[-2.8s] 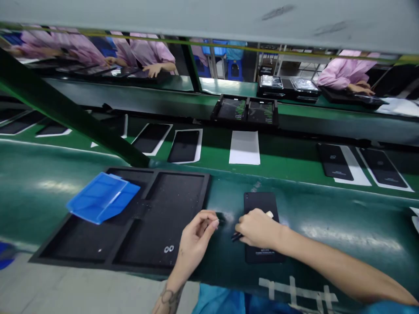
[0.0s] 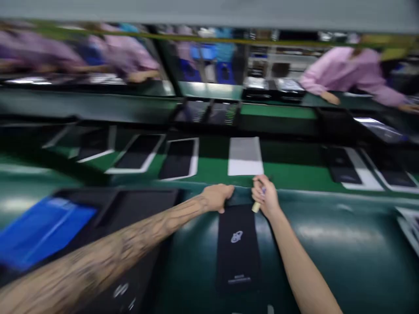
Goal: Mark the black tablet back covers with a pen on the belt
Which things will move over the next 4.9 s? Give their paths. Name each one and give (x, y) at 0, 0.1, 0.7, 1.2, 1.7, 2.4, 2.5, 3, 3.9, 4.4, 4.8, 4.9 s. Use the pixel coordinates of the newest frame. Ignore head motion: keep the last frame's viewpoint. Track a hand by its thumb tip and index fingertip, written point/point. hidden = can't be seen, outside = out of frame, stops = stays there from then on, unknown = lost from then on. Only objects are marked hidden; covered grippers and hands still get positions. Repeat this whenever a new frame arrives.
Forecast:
pen with cream-colored end: (260, 197) (256, 190) (254, 193) (231, 190) (222, 197) (221, 199) (222, 199) (221, 198) (219, 196) (274, 250) (315, 180) (301, 165)
black tablet back cover: (238, 246) (232, 245) (239, 239) (239, 239) (239, 239) (239, 239) (239, 239) (239, 239) (238, 240) (251, 239) (288, 159) (283, 160)
left hand: (222, 213)/(226, 200) (214, 209)/(219, 197) (118, 277)/(122, 256) (133, 299)/(140, 281) (136, 293)/(142, 290) (124, 285)/(136, 288) (126, 281)/(138, 286) (157, 245)/(168, 239) (227, 251)/(231, 248) (239, 252)/(244, 253) (196, 248)/(199, 244) (194, 258)/(198, 254)
right hand: (257, 175)/(254, 181) (252, 172)/(248, 177) (242, 181)/(253, 205) (219, 177)/(230, 198) (208, 187)/(221, 206) (206, 196)/(223, 206) (207, 196)/(224, 205) (208, 192)/(223, 206) (208, 189)/(223, 206) (259, 245)/(259, 232) (295, 168)/(297, 160) (287, 164)/(291, 160)

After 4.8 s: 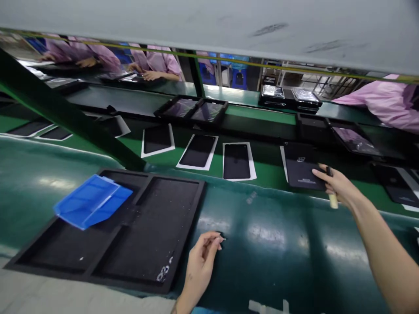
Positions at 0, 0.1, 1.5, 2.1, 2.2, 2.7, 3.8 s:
pen with cream-colored end: (331, 188) (315, 173) (266, 196) (270, 190) (272, 189) (271, 188) (228, 193)
black tablet back cover: (304, 166) (297, 166) (314, 169) stops
black tablet back cover: (236, 161) (236, 161) (236, 161) (249, 226) (250, 227) (248, 225) (242, 228)
left hand: (218, 238)/(219, 236) (215, 246)/(217, 244) (222, 209)/(221, 211) (233, 198)/(227, 199) (232, 198)/(226, 199) (228, 200)/(229, 188) (158, 271)/(163, 270)
right hand: (313, 174)/(313, 167) (302, 171)/(305, 167) (257, 180)/(255, 184) (272, 170)/(272, 174) (272, 169)/(270, 174) (270, 170)/(269, 175) (222, 183)/(231, 197)

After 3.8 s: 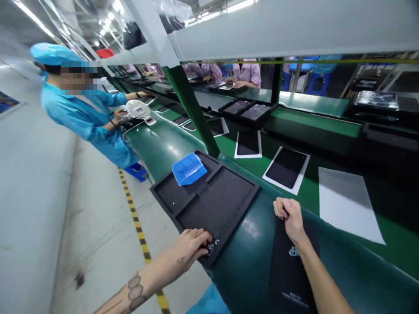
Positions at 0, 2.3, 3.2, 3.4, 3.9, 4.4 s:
pen with cream-colored end: (286, 213) hidden (339, 187) (356, 188) (314, 267) (360, 242)
black tablet back cover: (295, 263) (323, 264) (407, 231) stops
black tablet back cover: (286, 167) (286, 167) (317, 182) (327, 184) (309, 262) (306, 262)
left hand: (209, 247)/(211, 249) (309, 274)/(309, 267) (307, 232)/(307, 234) (308, 232)/(308, 234) (274, 214)/(272, 213) (288, 213)/(287, 215)

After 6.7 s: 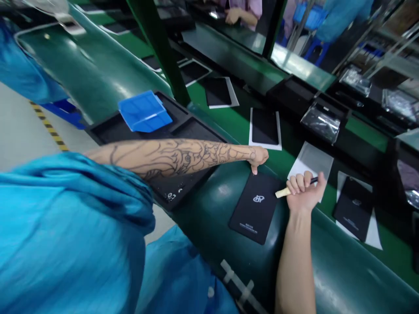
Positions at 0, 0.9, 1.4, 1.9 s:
pen with cream-colored end: (297, 187) (262, 163) stops
left hand: (265, 173)/(263, 165) (176, 189)/(180, 195) (186, 176)/(189, 180) (242, 203)/(243, 199)
right hand: (323, 172)/(309, 188) (264, 151)/(261, 171) (261, 154)/(260, 171) (261, 157)/(259, 173)

